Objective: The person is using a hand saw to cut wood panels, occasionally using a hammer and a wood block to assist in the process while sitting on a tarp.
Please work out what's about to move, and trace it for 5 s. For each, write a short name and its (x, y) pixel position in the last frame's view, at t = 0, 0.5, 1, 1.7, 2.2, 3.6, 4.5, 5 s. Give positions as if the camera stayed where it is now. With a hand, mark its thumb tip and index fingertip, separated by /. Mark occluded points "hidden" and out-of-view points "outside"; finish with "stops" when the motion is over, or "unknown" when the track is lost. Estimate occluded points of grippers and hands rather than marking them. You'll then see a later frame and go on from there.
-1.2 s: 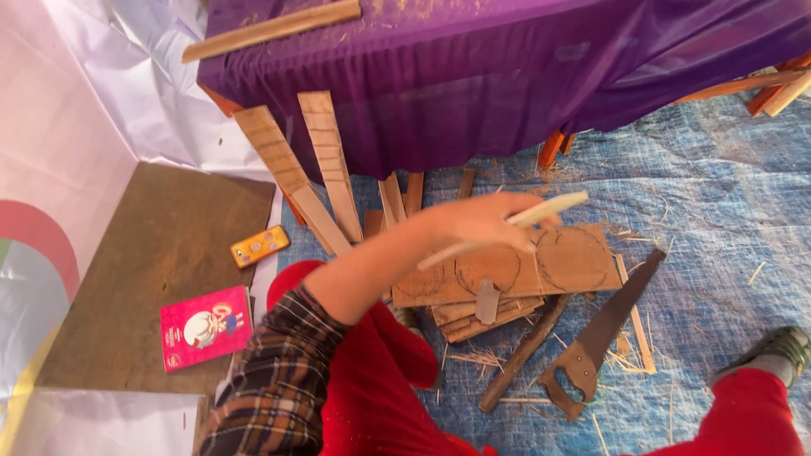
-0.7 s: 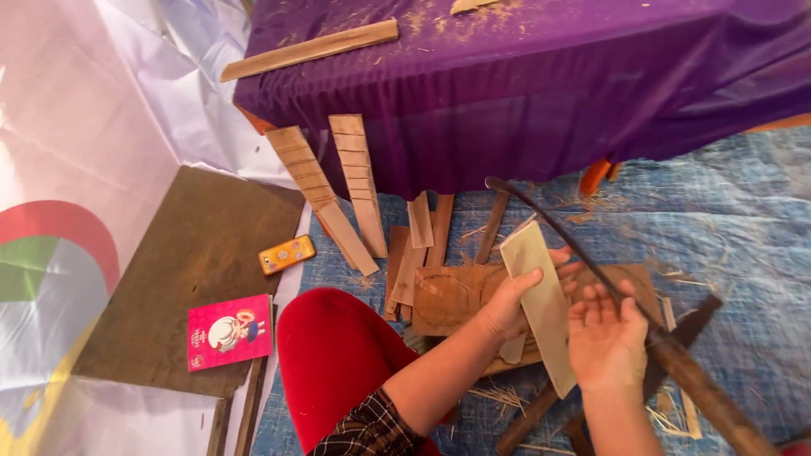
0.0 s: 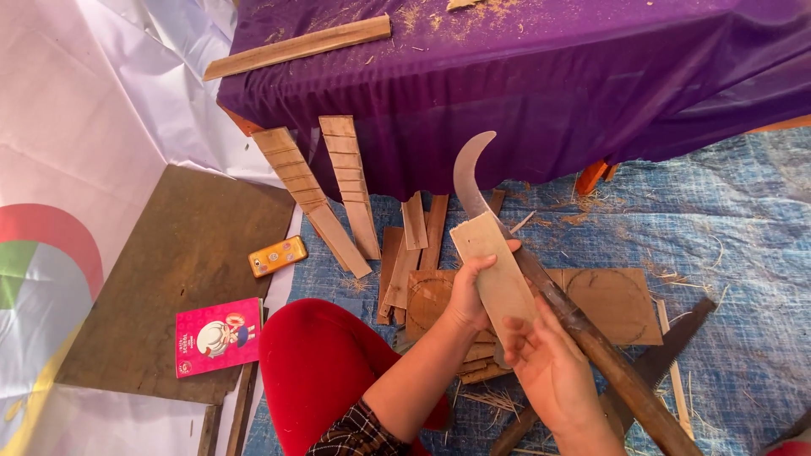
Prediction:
short pale wooden panel: (497, 281) (509, 296) (479, 268) (477, 279) (475, 279) (472, 275) (481, 281) (476, 284)
curved billhook knife with wooden handle: (539, 279) (532, 255) (533, 304) (503, 316) (496, 317) (504, 315) (490, 319) (514, 328)
left hand: (488, 261)/(517, 245) (505, 275)/(524, 256) (473, 272)/(469, 260) (467, 295)/(463, 296) stops
right hand: (542, 326)/(531, 300) (543, 332)/(560, 300) (533, 355)/(538, 337) (508, 349)/(525, 346) (506, 352)/(523, 346) (509, 348)/(524, 353) (506, 356)/(523, 353) (514, 354)/(526, 357)

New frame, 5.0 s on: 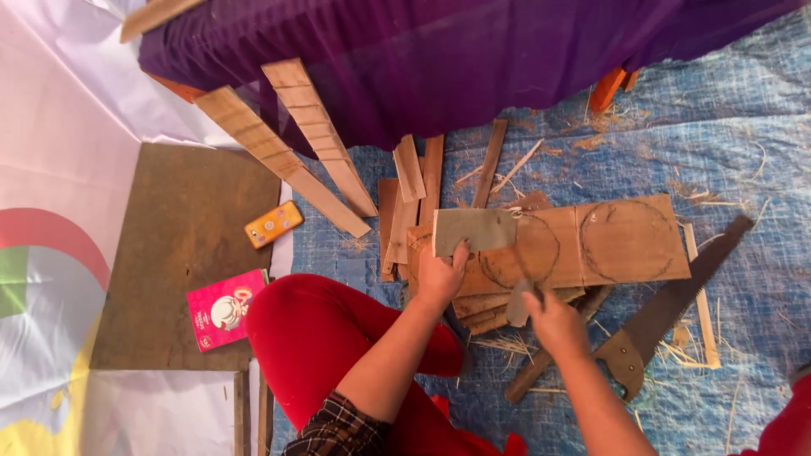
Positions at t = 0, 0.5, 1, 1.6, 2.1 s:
short pale wooden panel: (474, 231) (461, 215) (460, 202) (453, 201) (460, 203)
curved billhook knife with wooden handle: (525, 269) (520, 250) (514, 252) (516, 264) (504, 268)
left hand: (464, 241)/(462, 246) (451, 225)/(450, 218) (453, 186)/(447, 182) (436, 174)/(426, 179) (433, 174)/(424, 175)

